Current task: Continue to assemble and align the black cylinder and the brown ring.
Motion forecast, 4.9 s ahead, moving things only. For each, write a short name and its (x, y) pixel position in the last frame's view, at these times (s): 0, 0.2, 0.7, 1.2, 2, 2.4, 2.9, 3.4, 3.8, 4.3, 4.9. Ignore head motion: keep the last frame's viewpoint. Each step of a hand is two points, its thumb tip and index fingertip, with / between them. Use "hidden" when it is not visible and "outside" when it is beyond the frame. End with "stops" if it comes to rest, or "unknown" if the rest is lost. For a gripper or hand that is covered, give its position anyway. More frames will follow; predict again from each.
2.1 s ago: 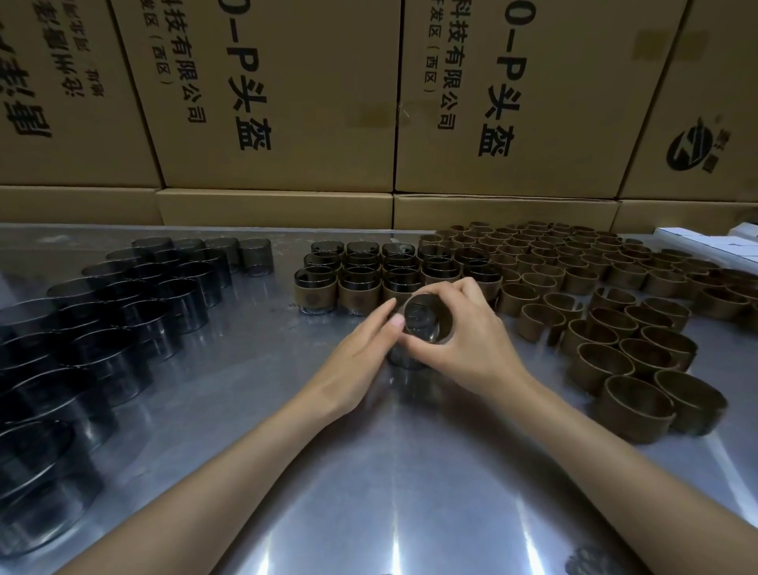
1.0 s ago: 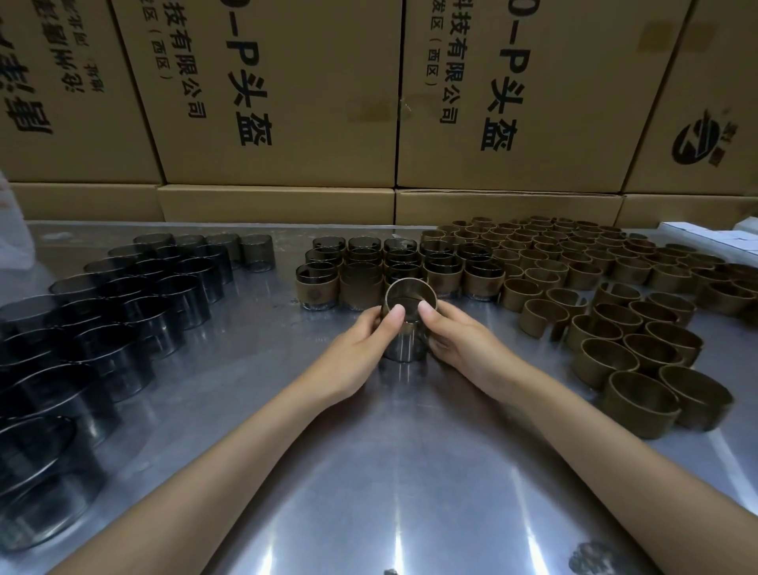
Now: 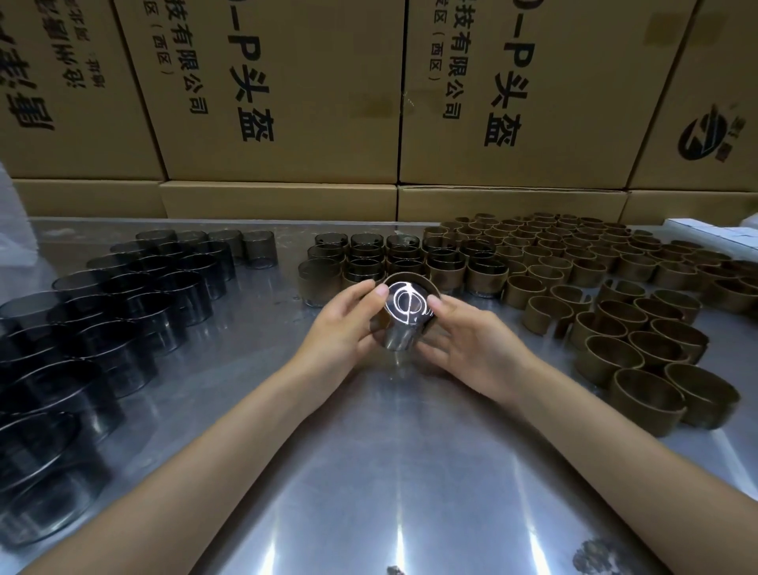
smoky black glass cylinder: (404, 319) (409, 316) (429, 319) (409, 341) (463, 298) (459, 288) (454, 279) stops
brown ring sleeve: (407, 301) (413, 302) (429, 315) (408, 327) (463, 301) (458, 292) stops
smoky black glass cylinder: (259, 248) (259, 248) (259, 248) (259, 248) (259, 248) (259, 248) (259, 248) (259, 248) (261, 242) (273, 270) (436, 315)
left hand: (387, 286)/(384, 281) (394, 286)/(391, 286) (396, 306)/(431, 309) (363, 260)/(410, 316) (329, 289)/(310, 274) (329, 307)/(302, 272) (292, 295)/(280, 268) (265, 267)/(263, 259) (267, 272)/(260, 263) (262, 274)/(269, 257) (410, 305)/(420, 281)
right hand: (423, 303)/(399, 297) (430, 298)/(401, 304) (463, 317)/(402, 298) (423, 296)/(411, 317) (458, 294)/(479, 279) (456, 280)/(479, 269) (478, 265)/(489, 279) (486, 261)/(488, 275) stops

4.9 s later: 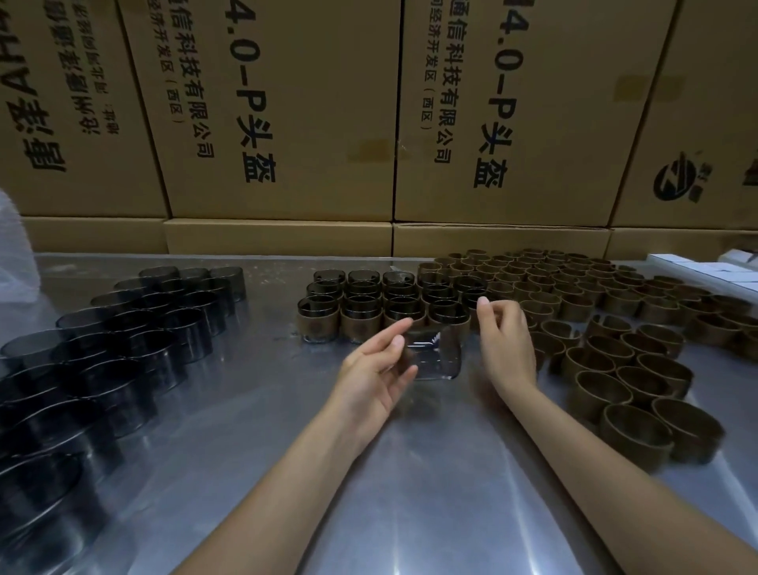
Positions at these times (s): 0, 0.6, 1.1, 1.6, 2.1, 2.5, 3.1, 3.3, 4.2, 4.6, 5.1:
smoky black glass cylinder: (431, 353) (439, 368) (435, 377) (435, 377) (435, 377) (434, 379) (429, 370) (427, 369) (420, 357) (432, 343) (444, 344)
brown ring sleeve: (546, 351) (546, 351) (537, 348) (494, 347) (440, 340) (432, 343) (430, 338) (429, 337) (424, 338) (435, 333) (445, 342)
left hand: (406, 343)/(415, 320) (405, 357)/(425, 348) (396, 365)/(417, 350) (397, 365)/(415, 348) (401, 319)/(429, 336) (426, 341)/(442, 339) (424, 337)/(435, 336) (415, 331)/(433, 332) (403, 331)/(423, 329) (416, 328)/(428, 348) (416, 346)/(445, 344)
right hand: (481, 297)/(480, 310) (420, 351)/(439, 329) (498, 353)/(520, 328) (473, 350)/(477, 313) (419, 361)/(433, 315) (430, 350)/(422, 324) (435, 339)/(426, 323) (439, 339)/(424, 333) (437, 342)/(431, 321) (456, 347)/(424, 340) (487, 372)/(426, 344)

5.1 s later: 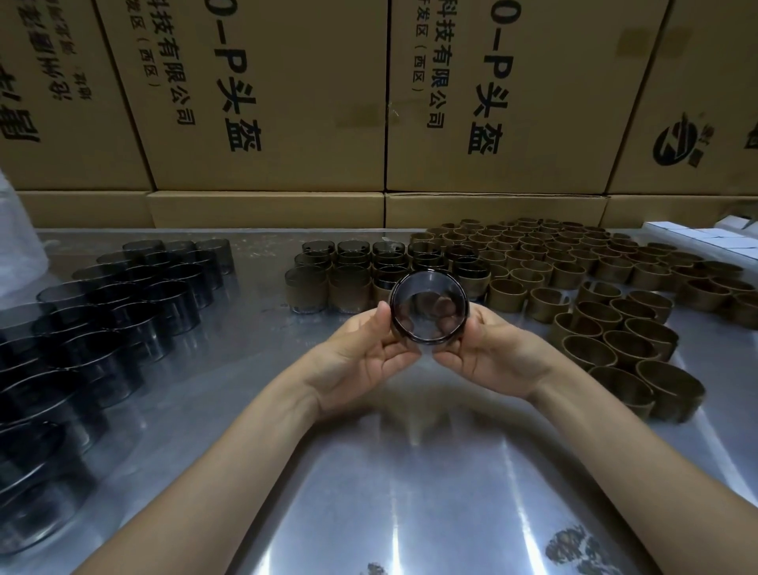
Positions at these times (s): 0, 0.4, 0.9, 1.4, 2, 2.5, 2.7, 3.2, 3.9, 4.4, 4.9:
smoky black glass cylinder: (429, 308) (420, 320) (421, 356) (402, 341) (486, 305) (483, 294) stops
brown ring sleeve: (429, 306) (420, 318) (419, 336) (402, 335) (486, 309) (482, 299) stops
smoky black glass cylinder: (34, 486) (34, 486) (34, 486) (34, 486) (34, 486) (34, 486) (34, 486) (34, 486) (34, 486) (34, 486) (204, 424)
left hand: (397, 309)/(430, 309) (385, 270)/(427, 303) (385, 282)/(414, 329) (375, 277)/(387, 332) (292, 281)/(281, 274) (310, 304)/(301, 278) (311, 305)/(304, 278) (312, 305)/(303, 277) (311, 337)/(312, 312) (227, 401)/(186, 383) (334, 392)/(311, 384)
right hand: (468, 334)/(410, 309) (454, 268)/(400, 303) (435, 276)/(414, 320) (396, 312)/(402, 335) (475, 309)/(511, 275) (472, 295)/(508, 271) (452, 298)/(506, 275) (443, 301)/(507, 279) (456, 346)/(492, 311) (457, 356)/(478, 337) (457, 353)/(475, 338)

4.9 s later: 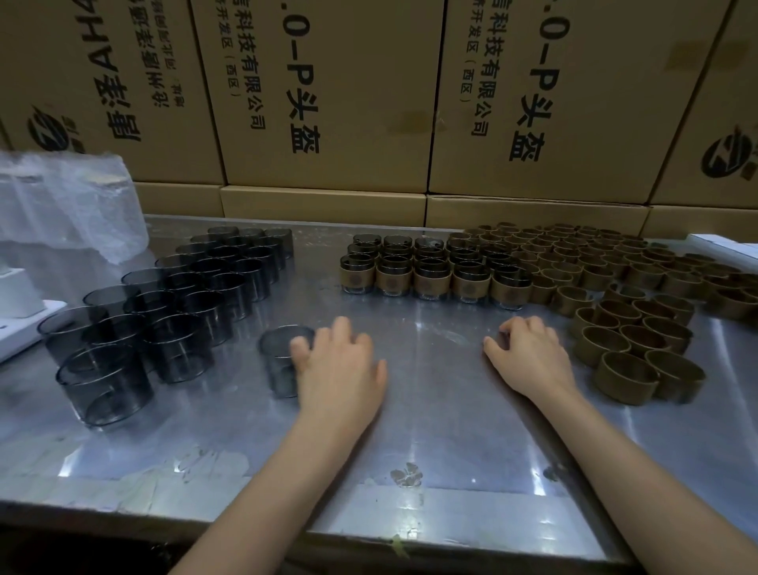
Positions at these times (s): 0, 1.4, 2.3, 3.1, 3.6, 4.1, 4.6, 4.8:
smoky black glass cylinder: (288, 360) (448, 343) (448, 343) (448, 350) (447, 344) (445, 342) (446, 325) (450, 321)
brown ring sleeve: (600, 346) (600, 346) (494, 337) (455, 321) (451, 316) (449, 311) (448, 303) (450, 305)
left hand: (383, 349)/(364, 343) (419, 298)/(436, 312) (412, 296)/(434, 319) (454, 310)/(460, 308) (452, 309)/(457, 308) (437, 312)/(434, 304) (437, 304)/(452, 302) (444, 305)/(453, 301)
right hand: (485, 333)/(502, 324) (467, 302)/(474, 290) (490, 346)/(500, 303) (432, 340)/(463, 305) (460, 318)/(457, 302) (456, 315)/(441, 309) (458, 313)/(442, 300) (460, 311)/(449, 292)

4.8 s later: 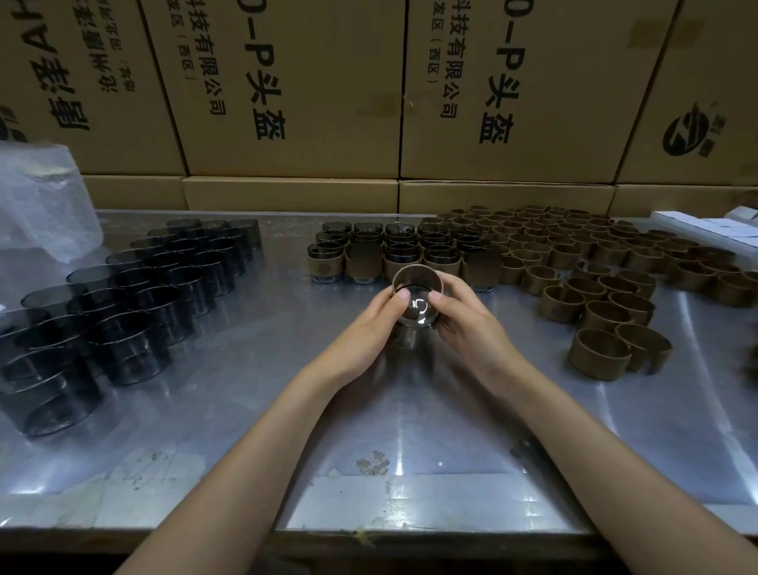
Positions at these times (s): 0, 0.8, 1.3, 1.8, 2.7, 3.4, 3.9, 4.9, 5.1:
smoky black glass cylinder: (417, 305) (410, 317) (409, 317) (418, 291) (427, 327) (423, 348) (424, 332) (322, 280) (317, 277)
brown ring sleeve: (417, 288) (416, 292) (413, 304) (419, 279) (425, 312) (421, 328) (424, 320) (322, 283) (317, 280)
brown ring sleeve: (599, 353) (599, 353) (599, 353) (599, 353) (599, 353) (599, 353) (599, 353) (570, 343) (515, 328)
left hand: (409, 289)/(420, 284) (396, 287)/(411, 293) (390, 294)/(405, 298) (397, 280)/(421, 295) (383, 259)/(423, 312) (399, 272)/(426, 330) (437, 298)/(428, 320) (337, 284)/(289, 253) (332, 281)/(286, 252)
right hand: (426, 294)/(414, 276) (433, 296)/(432, 268) (429, 308)/(431, 272) (437, 285)/(405, 296) (460, 263)/(409, 299) (429, 281)/(403, 320) (441, 272)/(425, 321) (492, 314)/(514, 297) (472, 306)/(479, 290)

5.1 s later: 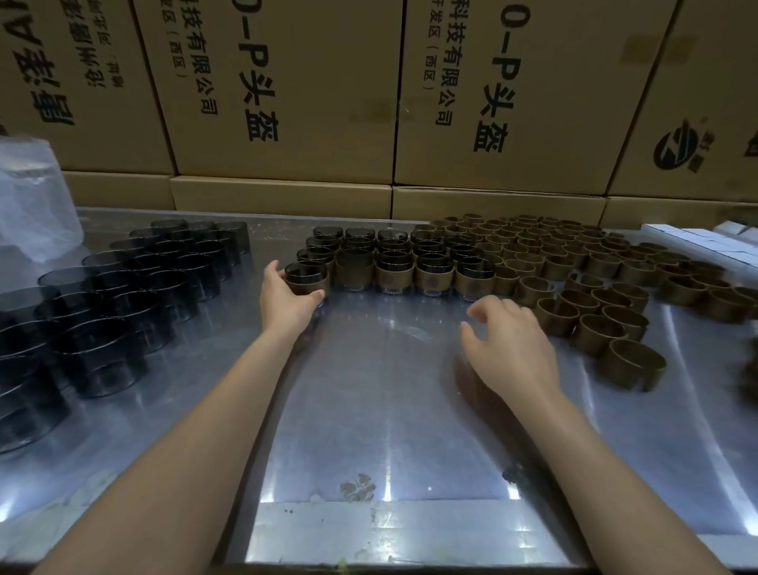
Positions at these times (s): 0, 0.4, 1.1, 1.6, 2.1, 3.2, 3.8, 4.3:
smoky black glass cylinder: (103, 358) (103, 358) (103, 357) (319, 334) (369, 340) (388, 352) stops
brown ring sleeve: (509, 344) (489, 339) (456, 340) (438, 343) hidden (442, 351) (460, 312) (415, 315)
left hand: (321, 288)/(274, 257) (309, 286)/(268, 264) (220, 338)/(163, 292) (370, 338)/(354, 277) (370, 301)/(382, 269) (337, 294)/(354, 302) (386, 292)/(388, 274) (383, 291)/(404, 288)
right hand: (465, 318)/(472, 301) (463, 327)/(468, 307) (429, 334)/(433, 329) (403, 346)/(411, 330) (366, 375)/(390, 325) (446, 326)/(449, 300) (474, 276)/(446, 286) (442, 284)/(395, 300)

